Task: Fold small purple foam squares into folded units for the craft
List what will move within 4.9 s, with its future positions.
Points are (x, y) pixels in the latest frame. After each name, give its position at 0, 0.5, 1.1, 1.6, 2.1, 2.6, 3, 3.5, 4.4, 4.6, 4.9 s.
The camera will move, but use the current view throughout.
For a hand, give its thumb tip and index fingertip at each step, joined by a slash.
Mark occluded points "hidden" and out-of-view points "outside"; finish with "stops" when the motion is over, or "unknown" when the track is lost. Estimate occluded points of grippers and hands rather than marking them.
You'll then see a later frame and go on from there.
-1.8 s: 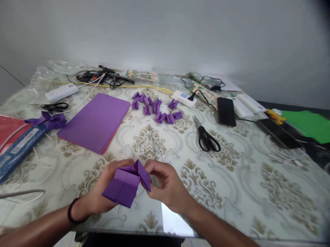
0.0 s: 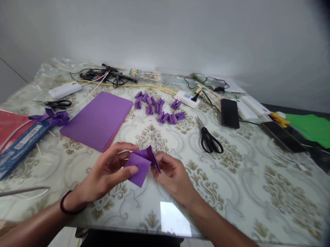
creased purple foam square: (142, 165) (143, 160) (144, 160) (142, 164) (142, 166) (140, 172) (141, 175) (143, 162) (148, 165) (149, 164) (142, 172)
left hand: (137, 169)/(139, 150) (140, 179)/(140, 163) (137, 164)/(135, 159) (139, 167)/(141, 153) (141, 171)/(135, 178) (140, 177)/(131, 187) (140, 178)/(131, 187) (139, 167)/(134, 178) (140, 178)/(140, 171) (123, 175)/(137, 158) (130, 173)/(151, 165)
right hand: (149, 171)/(155, 172) (149, 165)/(155, 168) (149, 167)/(148, 156) (146, 168)/(144, 169) (142, 174)/(143, 174) (143, 180)/(144, 181) (146, 183)/(150, 184) (152, 170)/(157, 174) (154, 168)/(147, 167) (157, 164)/(151, 165) (151, 168)/(146, 174)

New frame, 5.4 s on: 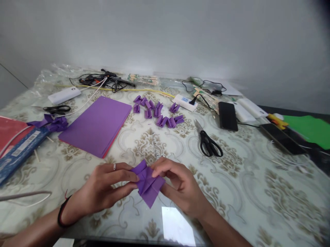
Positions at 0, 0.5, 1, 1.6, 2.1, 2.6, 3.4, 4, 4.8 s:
creased purple foam square: (146, 182) (142, 172) (144, 171) (144, 170) (143, 169) (142, 174) (141, 179) (136, 172) (135, 166)
left hand: (136, 185)/(141, 183) (135, 176)/(133, 180) (136, 178)/(137, 176) (131, 168)/(138, 167) (134, 166)/(136, 154) (136, 169)/(138, 148) (137, 173)/(140, 161) (133, 167)/(134, 166) (131, 163)/(132, 160)
right hand: (153, 182)/(152, 180) (147, 177)/(145, 175) (149, 176)/(149, 176) (158, 183)/(147, 179) (146, 184)/(147, 169) (153, 181)/(144, 171) (146, 176)/(144, 177) (148, 175)/(155, 163) (144, 173)/(140, 171)

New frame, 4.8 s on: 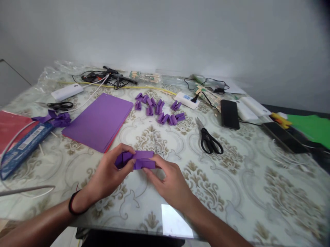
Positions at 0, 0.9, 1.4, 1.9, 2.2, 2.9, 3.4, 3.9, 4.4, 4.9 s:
creased purple foam square: (137, 160) (138, 160) (139, 161) (143, 159) (143, 160) (143, 165) (152, 168) (155, 170) (158, 175) (160, 182)
left hand: (132, 157)/(134, 155) (134, 159)/(136, 155) (136, 160)/(139, 155) (137, 160)/(140, 151) (138, 162)/(142, 152) (140, 165)/(144, 155) (141, 166)/(145, 160) (142, 170)/(145, 163) (142, 177)/(147, 171) (146, 187)/(146, 179)
right hand: (145, 167)/(141, 165) (147, 168)/(144, 168) (148, 166)/(146, 164) (150, 165)/(151, 159) (151, 164)/(148, 163) (152, 163)/(146, 163) (154, 170)/(151, 151) (150, 170)/(147, 159) (150, 171)/(148, 160) (148, 177)/(151, 165)

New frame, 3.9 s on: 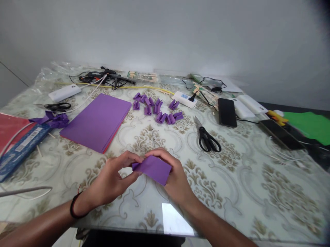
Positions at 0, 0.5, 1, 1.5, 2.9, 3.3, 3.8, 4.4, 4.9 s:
creased purple foam square: (153, 169) (156, 174) (158, 180) (157, 180) (154, 178) (148, 172) (141, 169) (140, 169) (139, 180)
left hand: (140, 169)/(143, 162) (140, 176)/(144, 170) (143, 186)/(143, 178) (142, 179)/(144, 174) (137, 179)/(156, 172) (141, 180)/(151, 164) (139, 168)/(140, 159) (131, 165)/(139, 160) (126, 174)/(137, 163)
right hand: (148, 169)/(145, 158) (147, 170)/(145, 159) (146, 176)/(148, 163) (147, 172)/(147, 162) (154, 172)/(144, 161) (149, 168)/(145, 162) (143, 166)/(144, 163) (144, 165)/(146, 162) (146, 177)/(146, 170)

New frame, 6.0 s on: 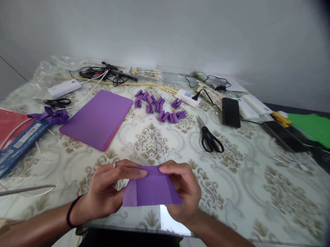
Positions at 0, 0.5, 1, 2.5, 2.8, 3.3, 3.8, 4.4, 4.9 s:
creased purple foam square: (151, 186) (152, 175) (145, 164) (143, 166) (143, 167) (143, 169) (143, 170) (145, 168) (146, 168)
left hand: (140, 187)/(149, 175) (136, 174)/(147, 166) (137, 160)/(139, 158) (138, 157)/(132, 170) (137, 157)/(126, 171) (141, 164)/(140, 169) (140, 162)/(140, 172) (140, 165)/(145, 164) (138, 165)/(144, 163)
right hand: (155, 180)/(159, 173) (157, 169)/(157, 166) (155, 156)/(148, 150) (148, 158)/(148, 160) (150, 158)/(150, 163) (147, 162)/(148, 165) (148, 162)/(150, 165) (149, 161)/(151, 164) (148, 161)/(149, 166)

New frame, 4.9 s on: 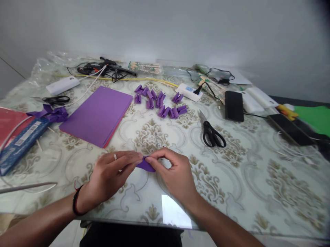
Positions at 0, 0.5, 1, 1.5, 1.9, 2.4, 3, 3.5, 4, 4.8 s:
creased purple foam square: (145, 164) (143, 159) (140, 162) (138, 171) (134, 170) (135, 169) (141, 161) (140, 158) (141, 165) (142, 167)
left hand: (137, 161)/(143, 159) (139, 160)/(145, 159) (139, 161)/(143, 161) (140, 162)/(144, 163) (136, 156)/(138, 160) (137, 154)/(139, 153) (141, 159)/(143, 158) (136, 151)/(137, 156) (136, 154)/(136, 164) (137, 157)/(138, 165)
right hand: (147, 156)/(149, 162) (146, 159)/(143, 162) (144, 160)/(143, 164) (145, 161)/(145, 166) (146, 160)/(147, 166) (146, 157)/(148, 162) (144, 157)/(146, 155) (145, 156)/(153, 165) (146, 157)/(149, 164) (148, 158)/(151, 162)

